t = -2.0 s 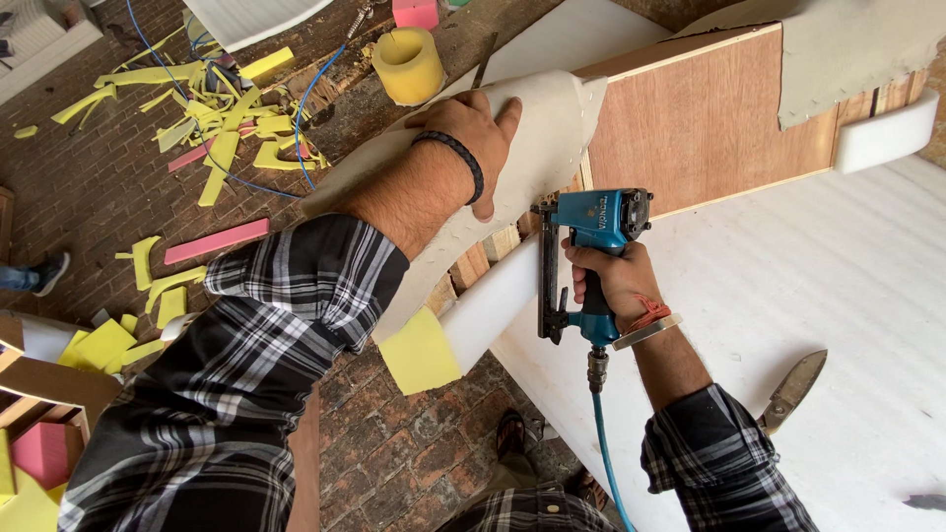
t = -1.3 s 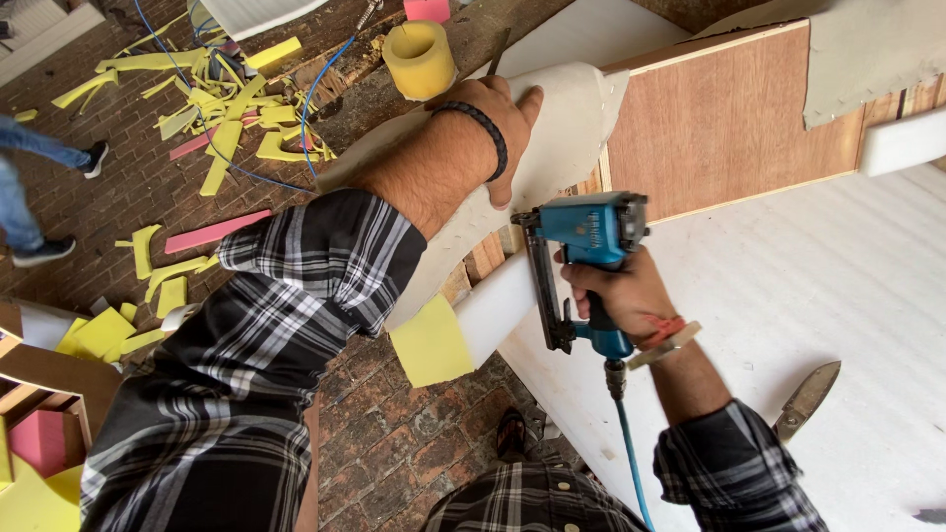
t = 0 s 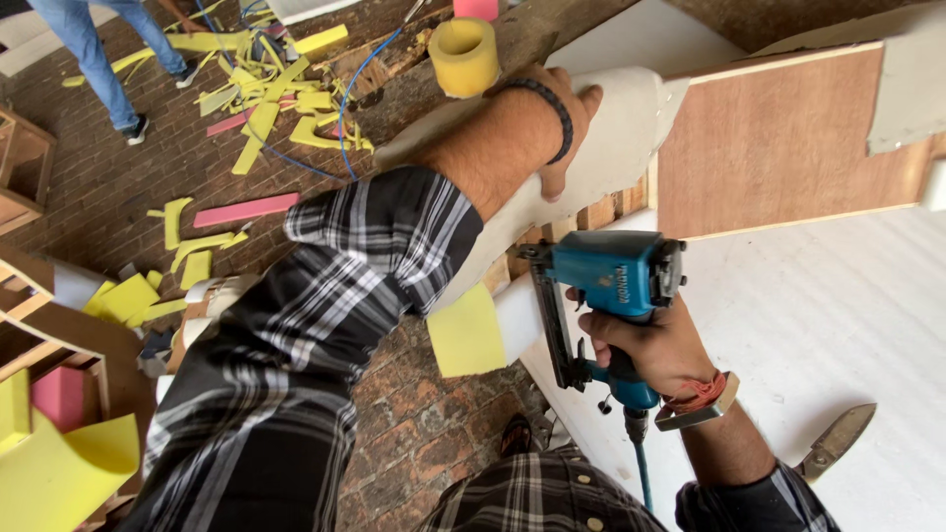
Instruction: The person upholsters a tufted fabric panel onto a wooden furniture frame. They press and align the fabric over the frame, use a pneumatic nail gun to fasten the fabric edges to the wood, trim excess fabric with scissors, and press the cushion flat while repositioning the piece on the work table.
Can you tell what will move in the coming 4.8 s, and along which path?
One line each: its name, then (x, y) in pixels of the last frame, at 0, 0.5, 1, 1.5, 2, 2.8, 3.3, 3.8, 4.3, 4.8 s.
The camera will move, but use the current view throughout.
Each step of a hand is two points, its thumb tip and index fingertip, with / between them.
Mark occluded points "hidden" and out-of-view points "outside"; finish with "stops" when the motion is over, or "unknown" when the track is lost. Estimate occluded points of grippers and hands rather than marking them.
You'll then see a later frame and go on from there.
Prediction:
blue pneumatic nail gun: (606, 303) (688, 235) (705, 260) (705, 201) (720, 163) (737, 202) (855, 295) (821, 294) (840, 287) (906, 269)
wooden furniture frame with tufted cream upholstery: (724, 155) (743, 137) (745, 137) (745, 107) (750, 83) (743, 52) (737, 29) (726, 72) (760, 67) (780, 69)
left hand: (539, 201)/(589, 80) (534, 210)/(583, 89) (533, 218)/(582, 96) (533, 215)/(580, 101) (539, 196)/(581, 109) (526, 248)/(562, 165) (590, 174)/(596, 73) (929, 146)/outside (930, 124)/outside (931, 128)/outside
right hand: (590, 320)/(582, 295) (669, 236)/(664, 230) (683, 254)/(681, 243) (680, 198)/(679, 201) (695, 162)/(693, 167) (711, 203)/(713, 211) (817, 292)/(818, 305) (826, 287)/(811, 274) (844, 280)/(830, 262) (894, 261)/(888, 242)

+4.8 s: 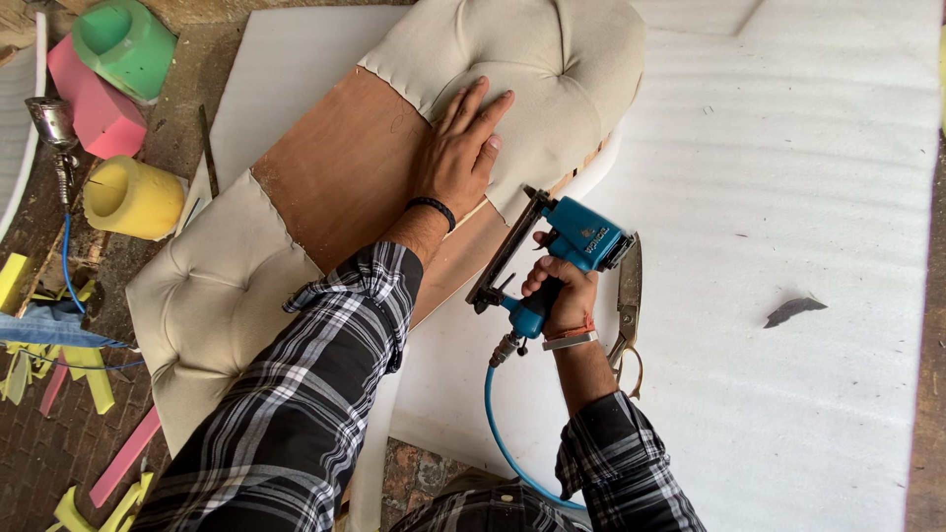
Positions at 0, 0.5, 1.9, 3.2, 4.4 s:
blue pneumatic nail gun: (559, 257) (573, 258) (602, 257) (676, 324) (661, 338)
wooden furniture frame with tufted cream upholstery: (355, 177) (352, 177) (382, 187) (307, 195) (228, 161)
left hand: (494, 136)/(509, 94) (526, 174)/(512, 84) (542, 168)/(532, 83) (472, 183)/(466, 128) (190, 257)/(200, 259)
right hand: (545, 262)/(537, 239) (562, 260)/(552, 241) (590, 257)/(577, 241) (631, 346)/(670, 304) (324, 237)/(318, 192)

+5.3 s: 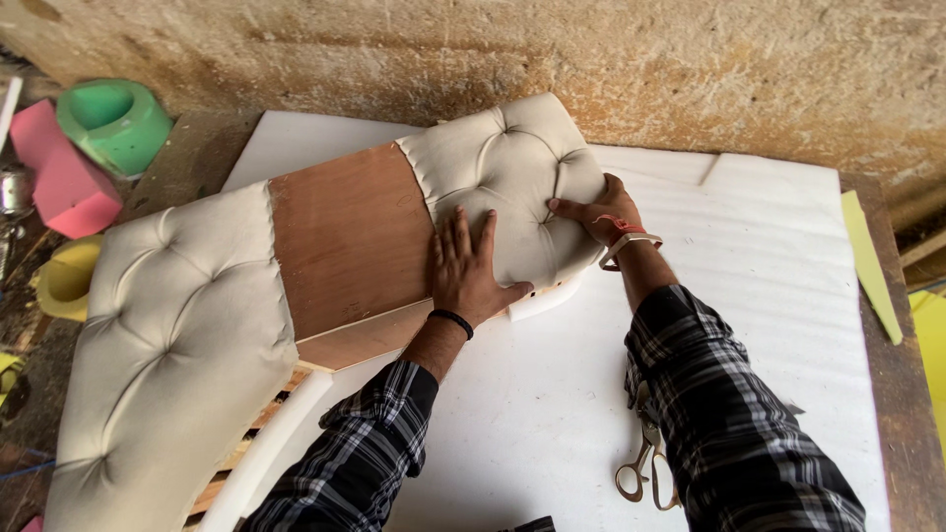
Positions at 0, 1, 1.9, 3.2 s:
wooden furniture frame with tufted cream upholstery: (355, 248) (344, 373) (348, 365) (326, 335)
left hand: (525, 290)/(489, 211) (486, 441)/(469, 394) (560, 412)/(543, 344) (460, 406)/(435, 351)
right hand: (551, 208)/(604, 184) (562, 504)/(609, 426) (553, 450)/(598, 370) (491, 367)/(496, 300)

